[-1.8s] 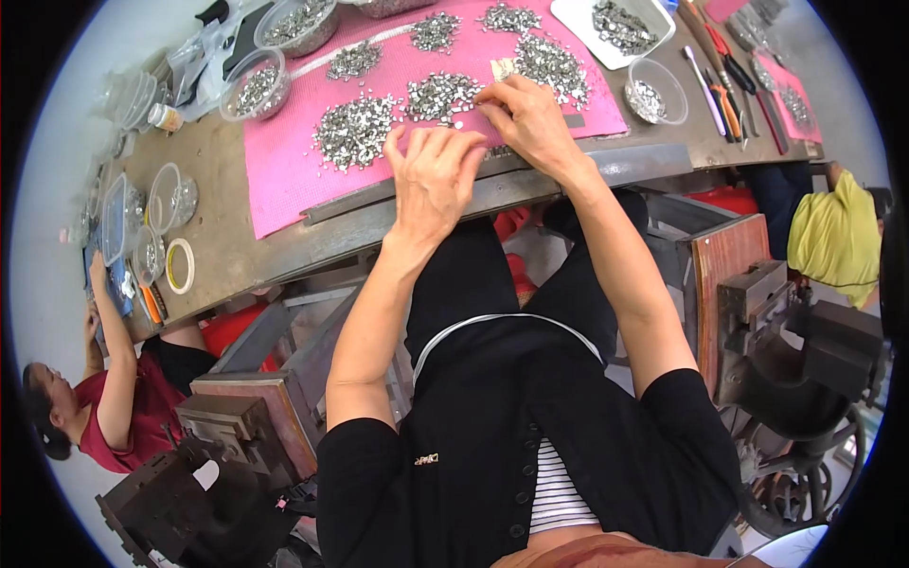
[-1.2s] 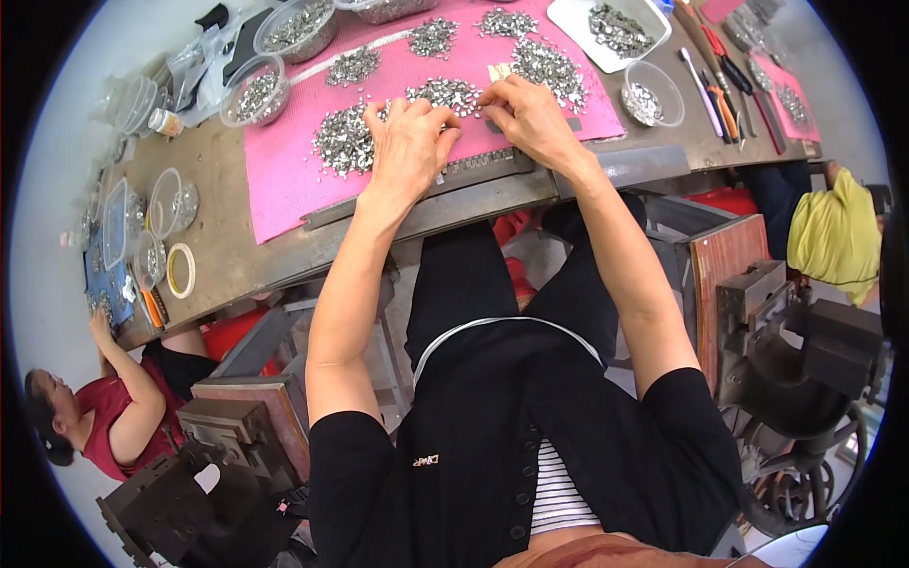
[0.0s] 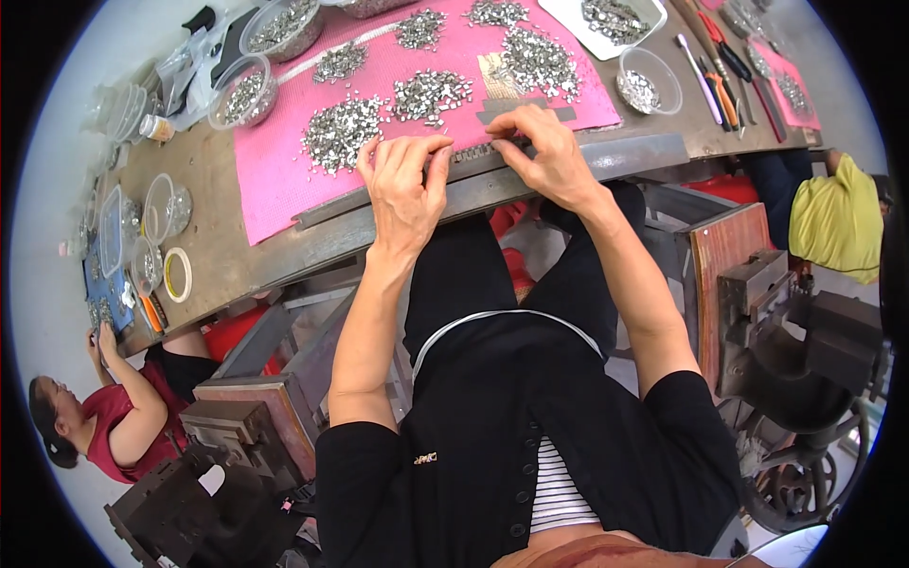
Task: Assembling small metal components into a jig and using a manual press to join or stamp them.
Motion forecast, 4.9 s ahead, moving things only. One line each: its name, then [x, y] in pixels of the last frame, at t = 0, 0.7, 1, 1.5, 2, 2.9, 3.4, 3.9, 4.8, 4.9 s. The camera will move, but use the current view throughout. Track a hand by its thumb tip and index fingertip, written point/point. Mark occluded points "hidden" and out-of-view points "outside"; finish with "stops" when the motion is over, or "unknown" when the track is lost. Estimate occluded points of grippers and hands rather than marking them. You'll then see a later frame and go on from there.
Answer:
long dark flat metal bar: [351, 202] [347, 207] [433, 186] [472, 163] [465, 171] [457, 175] stops
left hand: [446, 152]/[445, 145] [320, 230]/[298, 214] [462, 195]/[455, 159] [470, 174]/[471, 146] [474, 182]/[472, 168] [432, 49]/[429, 47] [458, 110]/[459, 106] [475, 117]/[473, 110] [479, 150]/[479, 144] [482, 157]/[482, 149]
right hand: [498, 143]/[493, 129] [514, 126]/[511, 116] [527, 120]/[524, 109] [532, 156]/[527, 142] [528, 141]/[528, 138] [512, 20]/[518, 21] [494, 119]/[494, 113] [498, 121]/[499, 110] [523, 151]/[513, 139] [523, 148]/[513, 139]

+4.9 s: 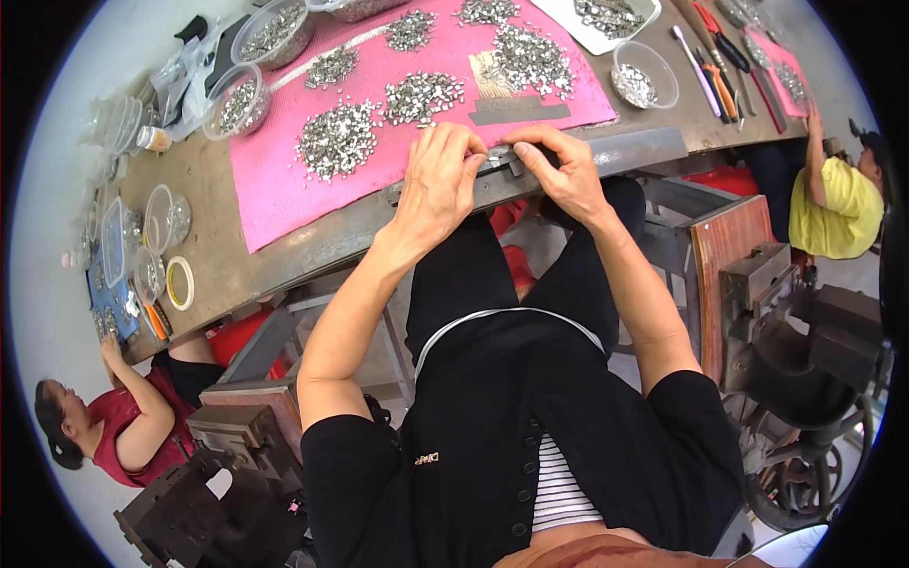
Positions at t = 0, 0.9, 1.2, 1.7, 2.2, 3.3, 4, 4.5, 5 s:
left hand: [477, 158]/[477, 151] [483, 172]/[483, 158] [426, 85]/[426, 75] [421, 56]/[415, 56] [423, 55]/[419, 51] [474, 162]/[472, 155] [416, 172]/[423, 150] stops
right hand: [518, 147]/[507, 139] [521, 150]/[514, 144] [489, 76]/[485, 73] [437, 42]/[435, 38] [432, 44]/[439, 38] [514, 132]/[512, 130] [482, 160]/[485, 155] stops

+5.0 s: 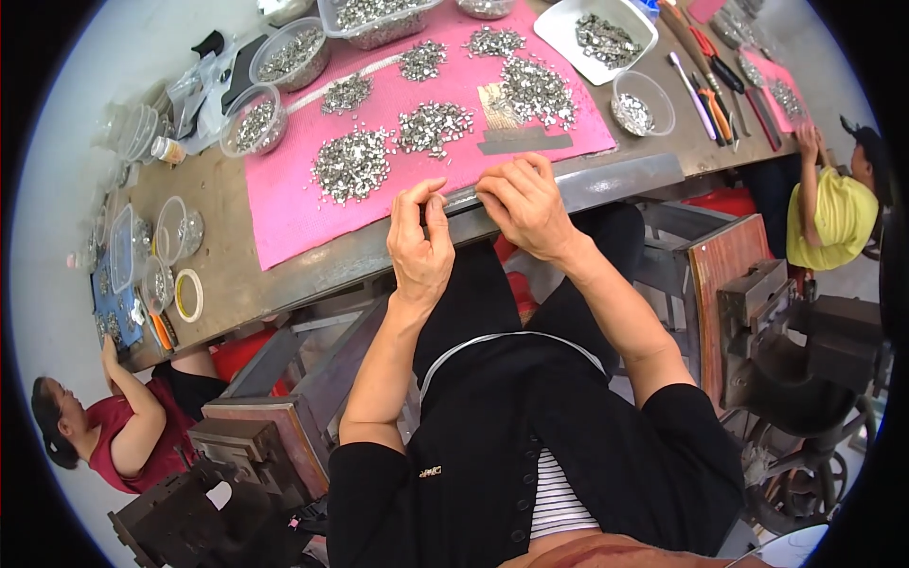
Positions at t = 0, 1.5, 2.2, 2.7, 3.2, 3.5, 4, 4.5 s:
left hand: [432, 199]/[436, 180] [473, 111]/[468, 100] [481, 121]/[475, 115] [477, 192]/[471, 184] [481, 193]/[473, 185] [486, 196]/[483, 189] [483, 198]/[479, 188] [477, 203]/[474, 173]
right hand: [485, 193]/[486, 184] [526, 139]/[519, 133] [504, 124]/[508, 119] [497, 184]/[502, 176] [495, 181]/[503, 174] [498, 181]/[504, 175] [498, 180]/[502, 177] [521, 146]/[517, 137]

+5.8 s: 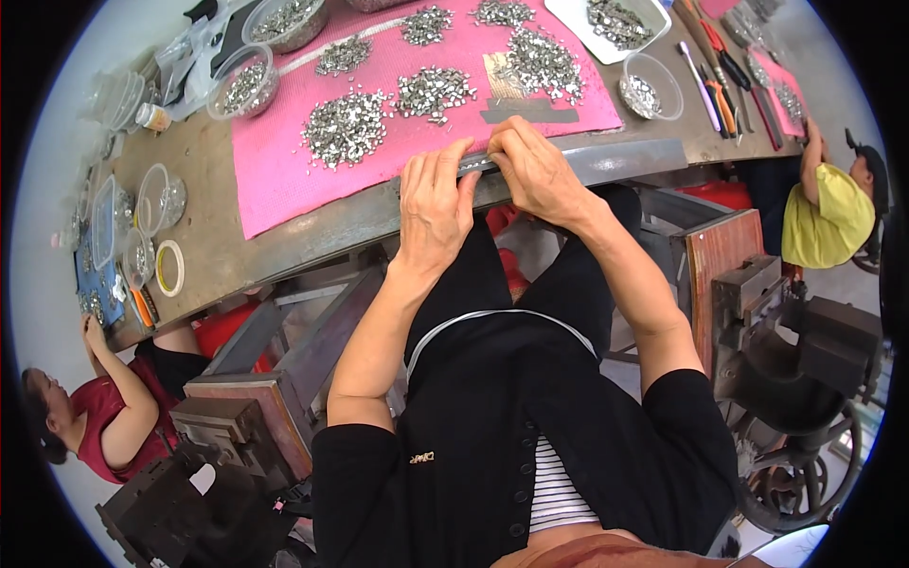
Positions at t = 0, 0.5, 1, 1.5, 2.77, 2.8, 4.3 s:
left hand: [472, 174]/[467, 139] [466, 174]/[461, 138] [473, 174]/[464, 141] [473, 174]/[464, 142] [358, 77]/[353, 77] [358, 75]/[353, 75] [414, 128]/[415, 117]
right hand: [494, 158]/[498, 149] [489, 169]/[485, 157] [499, 169]/[491, 155] [512, 152]/[512, 141] [376, 50]/[373, 46] [373, 47]/[370, 42] [472, 128]/[468, 121]

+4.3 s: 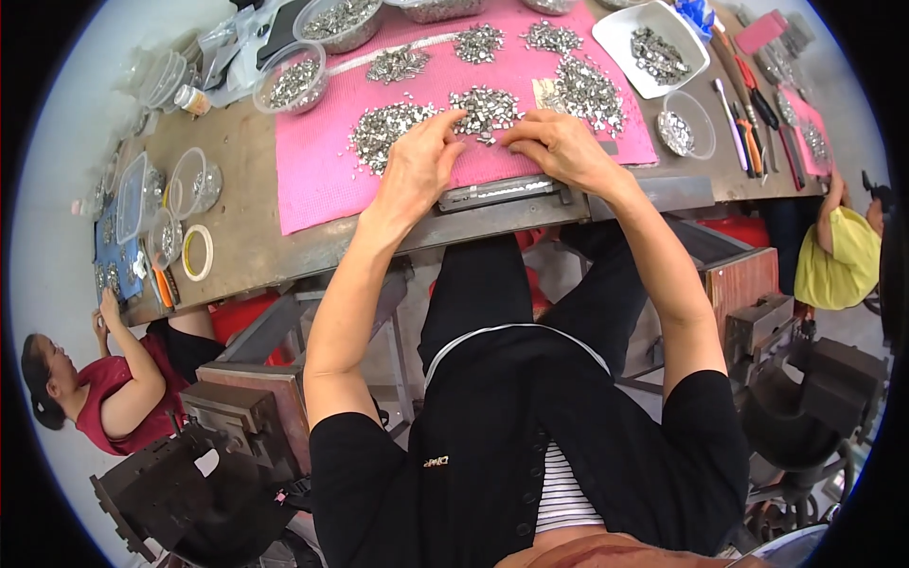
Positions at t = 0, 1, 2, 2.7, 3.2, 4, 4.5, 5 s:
left hand: [460, 144]/[462, 134] [446, 162]/[444, 156] [483, 196]/[482, 187] [414, 93]/[412, 87] [410, 65]/[404, 63] [492, 187]/[489, 181] [494, 189]/[493, 182] [402, 142]/[418, 117]
right hand: [516, 150]/[513, 143] [499, 191]/[504, 182] [489, 142]/[478, 135] [467, 147]/[472, 142] [502, 182]/[507, 175] [536, 158]/[533, 152] [542, 160]/[540, 155] [458, 76]/[458, 76]

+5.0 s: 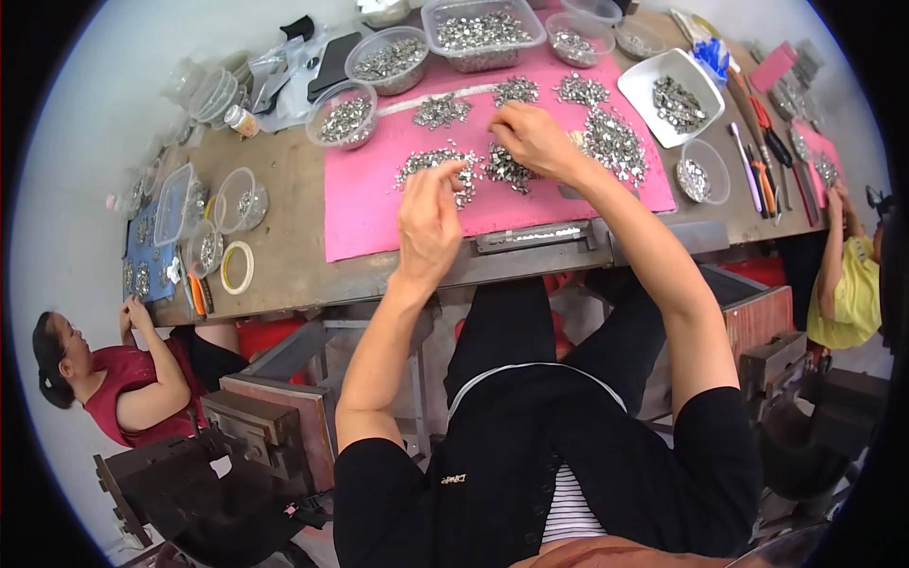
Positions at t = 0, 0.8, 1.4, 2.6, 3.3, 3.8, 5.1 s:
left hand: [445, 186]/[461, 164] [432, 125]/[428, 124] [425, 120]/[418, 117] [435, 129]/[427, 125] [491, 205]/[489, 198] [495, 206]/[492, 199] [546, 239]/[545, 232]
right hand: [495, 126]/[495, 126] [473, 119]/[477, 117] [545, 230]/[546, 222] [465, 114]/[470, 108] [566, 192]/[568, 185] [559, 221]/[563, 215] [597, 215]/[595, 213]

